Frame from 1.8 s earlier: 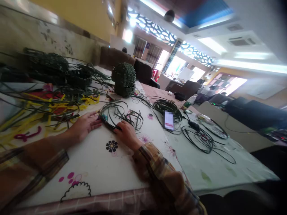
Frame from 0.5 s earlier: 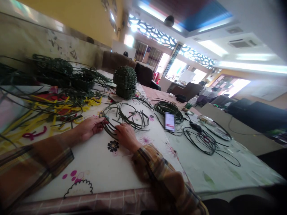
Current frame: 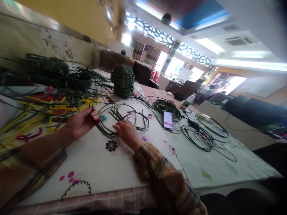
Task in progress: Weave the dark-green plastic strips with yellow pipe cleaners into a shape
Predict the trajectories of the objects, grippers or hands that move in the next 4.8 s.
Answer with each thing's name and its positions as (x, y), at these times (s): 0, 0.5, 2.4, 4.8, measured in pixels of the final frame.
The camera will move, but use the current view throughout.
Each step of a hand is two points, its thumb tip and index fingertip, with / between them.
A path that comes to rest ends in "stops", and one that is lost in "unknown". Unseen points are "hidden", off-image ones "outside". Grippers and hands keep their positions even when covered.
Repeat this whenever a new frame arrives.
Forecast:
bunch of dark-green plastic strips: (100, 124) (91, 123) (36, 93) (72, 118)
loose dark-green plastic strips: hidden hidden (137, 110) (143, 108)
left hand: (93, 108)/(94, 110) (82, 102)/(84, 104) (46, 82)/(59, 78) (96, 116)/(96, 111)
right hand: (113, 126)/(115, 129) (124, 124)/(125, 125) (126, 116)/(124, 115) (164, 93)/(160, 97)

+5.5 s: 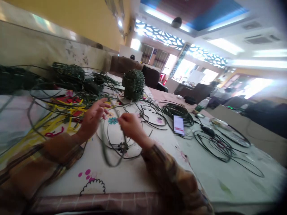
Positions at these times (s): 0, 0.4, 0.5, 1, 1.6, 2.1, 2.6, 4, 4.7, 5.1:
bunch of dark-green plastic strips: (92, 110) (96, 114) (96, 114) (101, 115) (101, 116) (94, 113) (91, 111) (117, 126) stops
loose dark-green plastic strips: (150, 115) (150, 115) (148, 113) (146, 112) (144, 112) (151, 114) stops
left hand: (103, 107)/(108, 101) (99, 101)/(105, 106) (101, 102)/(106, 107) (108, 108)/(111, 112) (108, 109)/(112, 114) (99, 106)/(104, 107) (99, 103)/(100, 107) (122, 125)/(119, 133) (121, 123)/(119, 135) (123, 125)/(120, 134)
right hand: (120, 119)/(123, 125) (129, 111)/(131, 118) (141, 111)/(141, 115) (147, 118)/(145, 117) (143, 110)/(142, 112) (110, 130)/(111, 133) (150, 113)/(137, 113) (118, 116)/(117, 122) (115, 118)/(116, 124) (118, 115)/(119, 121)

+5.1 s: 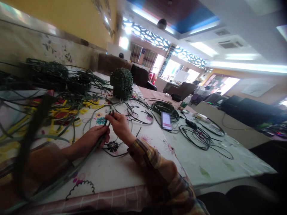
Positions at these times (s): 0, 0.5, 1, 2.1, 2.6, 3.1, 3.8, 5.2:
bunch of dark-green plastic strips: (105, 127) (106, 126) (100, 121) (85, 118) (83, 117) (77, 119) (75, 115) (90, 122)
loose dark-green plastic strips: (138, 112) (138, 112) (138, 112) (134, 106) (131, 115) (132, 111) (135, 113) (135, 113)
left hand: (111, 125)/(108, 134) (111, 126)/(109, 133) (106, 120)/(103, 126) (89, 112)/(91, 114) (84, 111)/(89, 112) (79, 107)/(83, 107) (81, 102)/(80, 106) (97, 115)/(103, 113)
right hand: (105, 115)/(106, 121) (108, 114)/(109, 121) (111, 111)/(110, 115) (119, 110)/(116, 112) (98, 135)/(100, 138) (132, 115)/(130, 117) (113, 111)/(112, 115) unknown

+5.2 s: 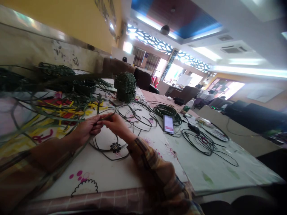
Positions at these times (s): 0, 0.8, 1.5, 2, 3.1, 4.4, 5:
bunch of dark-green plastic strips: (96, 123) (102, 125) (100, 121) (102, 122) (97, 121) (100, 125) (101, 125)
left hand: (102, 116)/(108, 115) (108, 121)/(109, 126) (106, 119)/(105, 126) (108, 123)/(106, 130) (102, 118)/(101, 125) (104, 122)/(102, 129) (104, 122)/(103, 127)

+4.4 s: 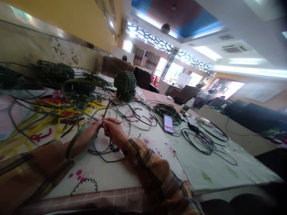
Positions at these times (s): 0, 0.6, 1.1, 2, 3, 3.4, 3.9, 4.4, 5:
bunch of dark-green plastic strips: (100, 124) (100, 123) (101, 124) (100, 125) (82, 120) (63, 113) (61, 110) (59, 108) (59, 106)
looped dark-green plastic strip: (109, 150) (109, 150) (109, 150) (109, 150) (109, 150) (109, 137) (124, 132) (114, 135) (114, 135)
left hand: (104, 121)/(101, 128) (104, 121)/(102, 126) (106, 121)/(103, 127) (106, 122)/(104, 123) (90, 111)/(88, 113) (70, 101)/(70, 103) unknown
right hand: (102, 120)/(104, 123) (104, 122)/(104, 124) (105, 123)/(105, 123) (104, 122)/(105, 125) (106, 112)/(109, 114) (93, 149)/(90, 138) (113, 117)/(111, 113) (100, 115)/(99, 115) (103, 103)/(101, 103)

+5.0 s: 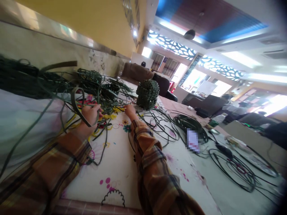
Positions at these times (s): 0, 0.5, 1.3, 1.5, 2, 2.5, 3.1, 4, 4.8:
bunch of dark-green plastic strips: (95, 112) (98, 112) (102, 115) (111, 122) (129, 140) (130, 139) (130, 140) (129, 138) (126, 137)
short yellow pipe cleaner: (121, 109) (123, 110) (126, 110) (131, 119) (138, 133) (136, 132) (134, 134) (135, 136) hidden
left hand: (101, 106)/(100, 107) (104, 107)/(103, 108) (109, 108)/(108, 108) (119, 115)/(118, 116) (138, 140)/(135, 139) (141, 138)/(136, 139) (142, 141)/(135, 141) unknown
right hand: (126, 109)/(124, 109) (127, 110)/(125, 110) (127, 109)/(126, 108) (131, 119)/(132, 117) (139, 133)/(140, 130) (134, 135)/(135, 128) (134, 136)/(132, 134) (136, 136)/(138, 139) (133, 141)/(131, 143)

